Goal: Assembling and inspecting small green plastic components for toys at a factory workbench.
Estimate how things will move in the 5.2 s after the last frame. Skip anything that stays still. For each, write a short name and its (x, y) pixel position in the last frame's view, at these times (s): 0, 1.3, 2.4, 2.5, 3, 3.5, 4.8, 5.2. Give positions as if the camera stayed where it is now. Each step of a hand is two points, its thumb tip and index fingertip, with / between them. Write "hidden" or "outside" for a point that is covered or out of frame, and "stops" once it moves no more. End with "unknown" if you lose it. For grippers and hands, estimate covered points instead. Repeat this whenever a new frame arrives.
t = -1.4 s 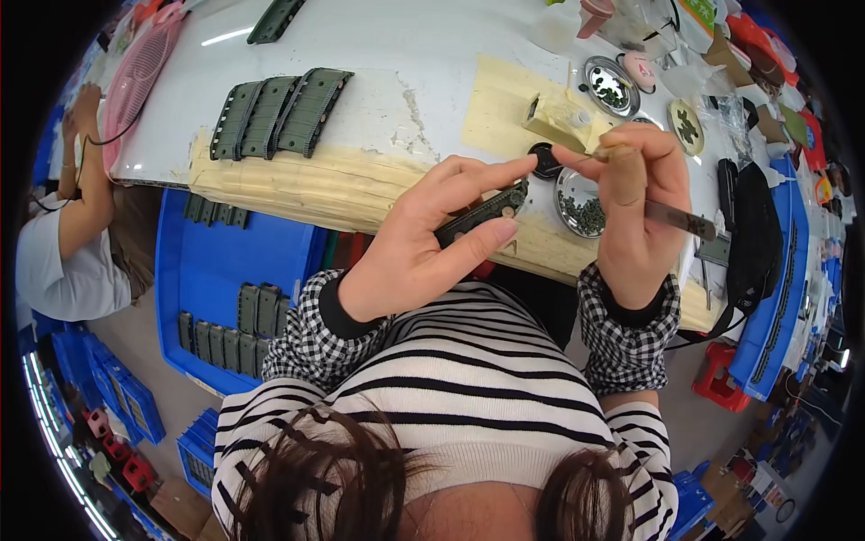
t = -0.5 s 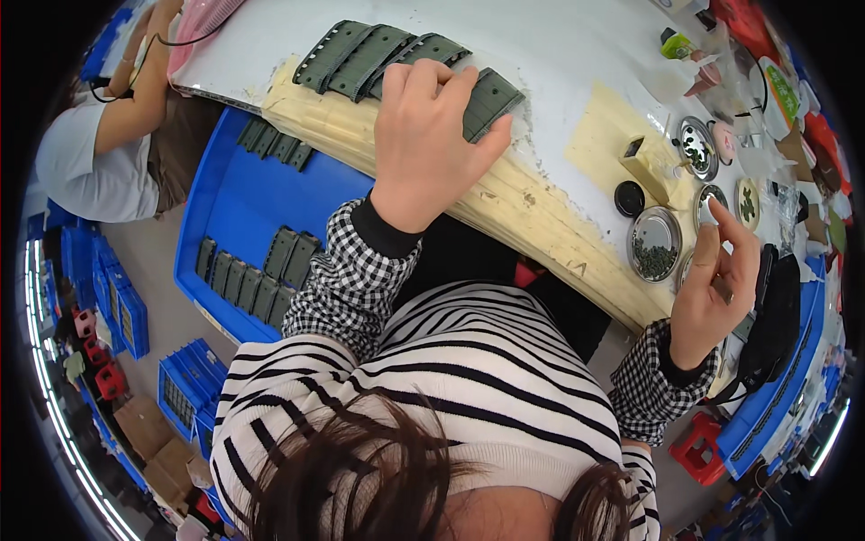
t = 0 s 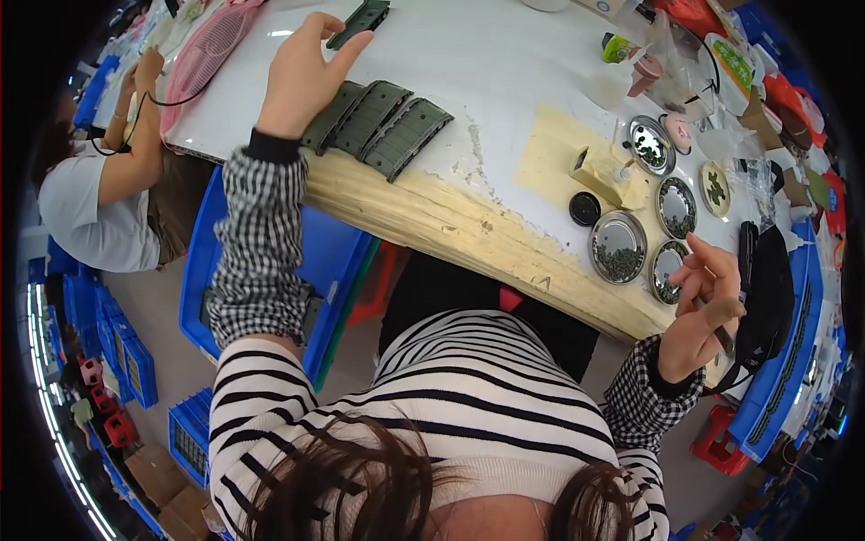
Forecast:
curved green plastic toy panel: (361, 20) (480, 183) (541, 254) (541, 255) (556, 266) (557, 267) (539, 244) (507, 232)
metal tweezers: (720, 331) (660, 276) (656, 263) (652, 261) (651, 287) (646, 293) (675, 269) (643, 241)
left hand: (366, 41)/(341, 28) (441, 168)/(459, 127) (537, 231)/(547, 253) (538, 234)/(547, 253) (555, 236)/(567, 267) (547, 221)/(558, 267) (541, 239)/(546, 181) (523, 239)/(530, 186)
right hand: (747, 306)/(686, 240) (629, 259)/(624, 251) (629, 250)/(627, 241) (624, 249)/(623, 240) (603, 268)/(599, 256) (603, 275)/(596, 258) (638, 241)/(622, 227) (619, 219)/(605, 211)

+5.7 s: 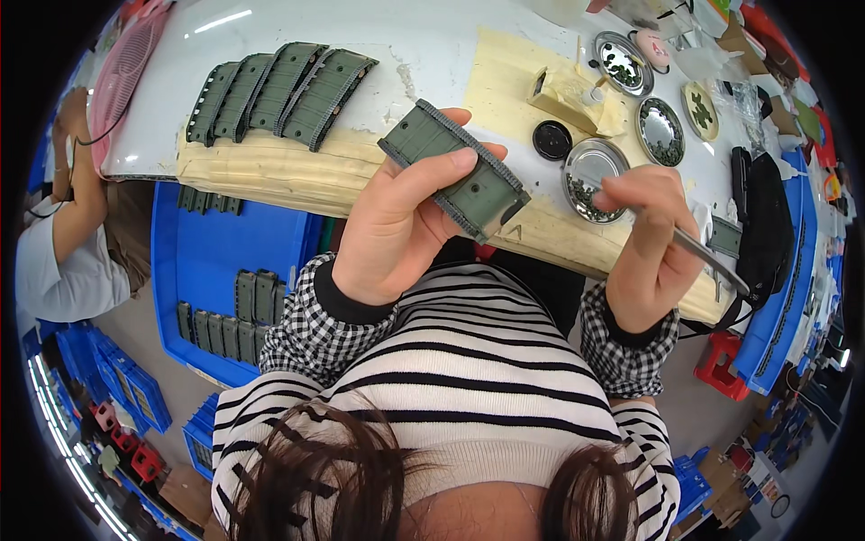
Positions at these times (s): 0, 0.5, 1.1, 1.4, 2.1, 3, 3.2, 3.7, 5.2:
curved green plastic toy panel: (454, 170) (462, 169) (462, 170) (463, 170) (472, 172) (484, 164) (484, 164) (484, 169) (488, 186)
metal tweezers: (672, 234) (635, 247) (630, 255) (625, 262) (617, 283) (612, 299) (612, 299) (605, 302) (646, 206)
left hand: (453, 156)/(467, 116) (460, 146)/(474, 120) (464, 149)/(474, 123) (464, 150)/(475, 126) (466, 150)/(488, 124) (479, 143)/(511, 119) (479, 143)/(511, 119) (481, 147)/(510, 123) (497, 176)/(496, 107)
right hand: (637, 199)/(607, 180) (609, 228)/(566, 205) (582, 231)/(561, 209) (562, 237)/(556, 211) (562, 256)/(559, 227) (548, 281)/(563, 247) (546, 291)/(564, 247) (547, 279)/(557, 248) (610, 189)/(603, 182)

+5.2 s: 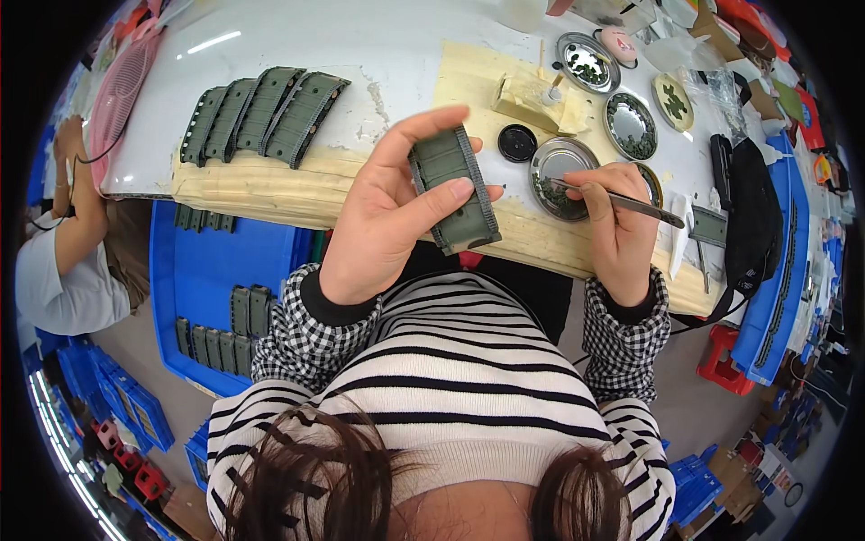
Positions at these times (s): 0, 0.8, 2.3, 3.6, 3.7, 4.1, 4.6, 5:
curved green plastic toy panel: (454, 189) (460, 191) (495, 219) (438, 145) (445, 144) (457, 149) stops
metal tweezers: (618, 199) (620, 193) (571, 281) (630, 211) (613, 240) (585, 246) (579, 252) (575, 262)
left hand: (461, 179)/(459, 115) (450, 164)/(463, 184) (479, 160)/(508, 196) (410, 146)/(421, 91) (416, 143)/(428, 91) (428, 145)/(440, 95) (430, 150)/(441, 98) (431, 154)/(443, 91)
right hand: (580, 186)/(573, 179) (584, 177)/(579, 170) (509, 266)/(514, 214) (588, 181)/(560, 170) (570, 216)/(541, 198) (529, 222)/(509, 199) (520, 230)/(508, 203) (518, 243)/(510, 209)

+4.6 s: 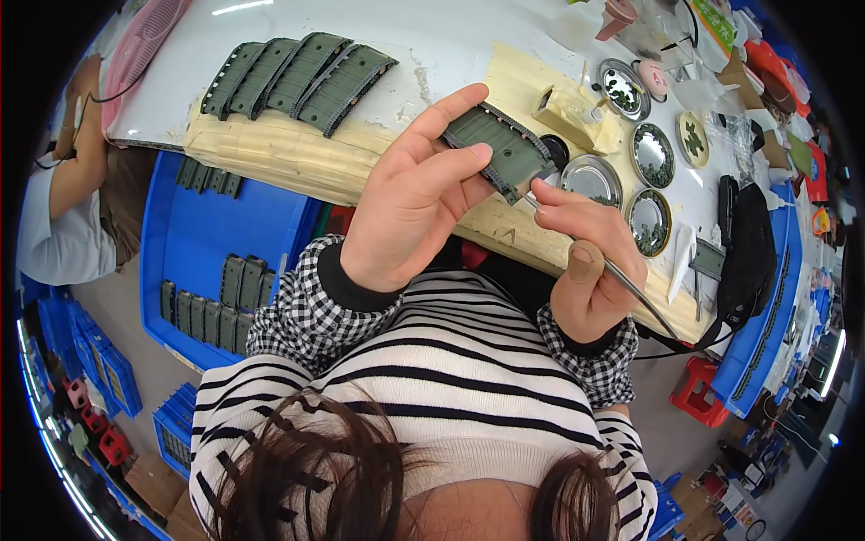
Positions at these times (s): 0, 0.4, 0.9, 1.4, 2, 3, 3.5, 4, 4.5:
curved green plastic toy panel: (499, 150) (503, 149) hidden hidden (513, 196) (500, 196) (503, 148) stops
metal tweezers: (605, 262) (602, 272) (600, 276) (598, 276) (582, 227) (568, 234) (597, 289) (590, 281) (595, 273)
right hand: (554, 234)/(545, 207) (553, 246)/(548, 213) (550, 243)/(545, 213) (548, 247)/(548, 213) (531, 213)/(549, 167) (528, 213)/(544, 173) (542, 259)/(569, 220) (535, 254)/(556, 212) (537, 250)/(553, 207)

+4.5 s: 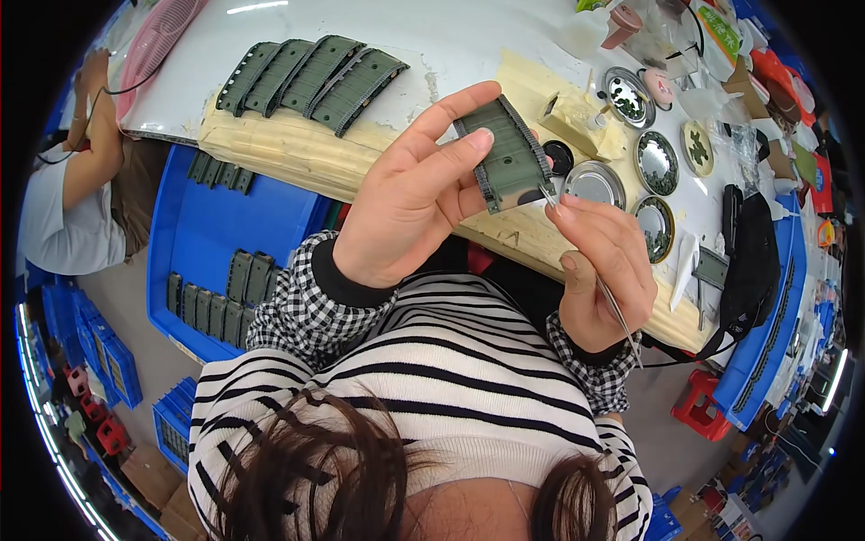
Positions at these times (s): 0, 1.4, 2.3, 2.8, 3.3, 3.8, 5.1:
curved green plastic toy panel: (506, 154) (532, 206) (530, 251) (493, 224) (485, 205) (492, 195) (502, 210)
metal tweezers: (595, 275) (589, 247) (594, 270) hidden hidden hidden (626, 248)
left hand: (475, 131)/(498, 92) (493, 158)/(522, 217) (521, 269)/(557, 161) (494, 174)/(533, 192) (485, 161)/(504, 156) (500, 187)/(499, 156) (504, 213)/(504, 182)
right hand: (539, 252)/(555, 208) (544, 217)/(560, 175) (535, 261)/(553, 207) (676, 179)/(678, 176) (667, 160)/(672, 153) (670, 179)/(676, 160) (554, 197)/(567, 177)

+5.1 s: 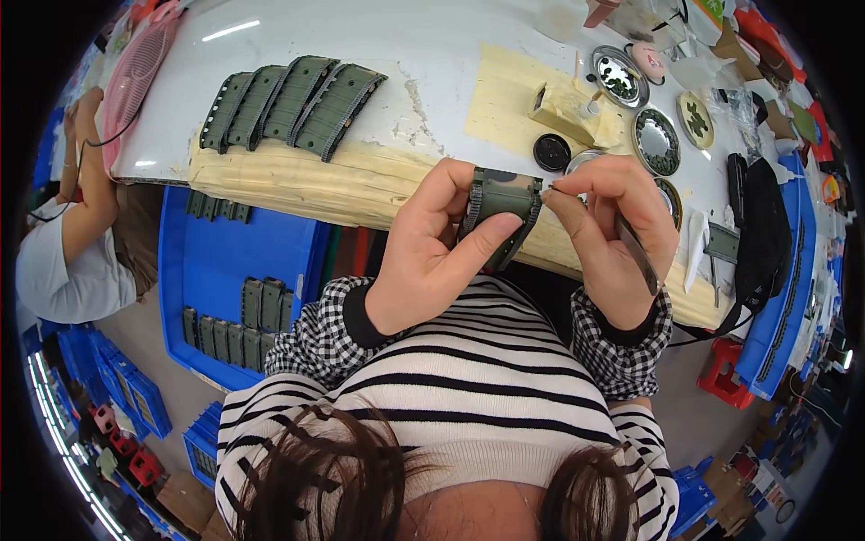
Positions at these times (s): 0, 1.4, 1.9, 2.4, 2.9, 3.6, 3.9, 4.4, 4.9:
metal tweezers: (632, 243) (599, 299) (598, 300) (572, 305) (606, 290) (655, 267) (604, 277) (591, 293) (574, 272)
left hand: (504, 220)/(500, 187) (518, 229)/(507, 195) (518, 228)/(512, 189) (517, 234)/(512, 206) (528, 217)/(525, 195) (514, 204)/(532, 167) (507, 201)/(527, 217) (509, 211)/(509, 145) (504, 229)/(525, 149)
right hand: (553, 197)/(564, 175) (563, 220)/(563, 193) (558, 223)/(561, 195) (559, 241)/(563, 202) (665, 226)/(668, 212) (582, 218)/(581, 205) (528, 222)/(536, 205) (552, 214)/(561, 194) (534, 190)/(549, 176)

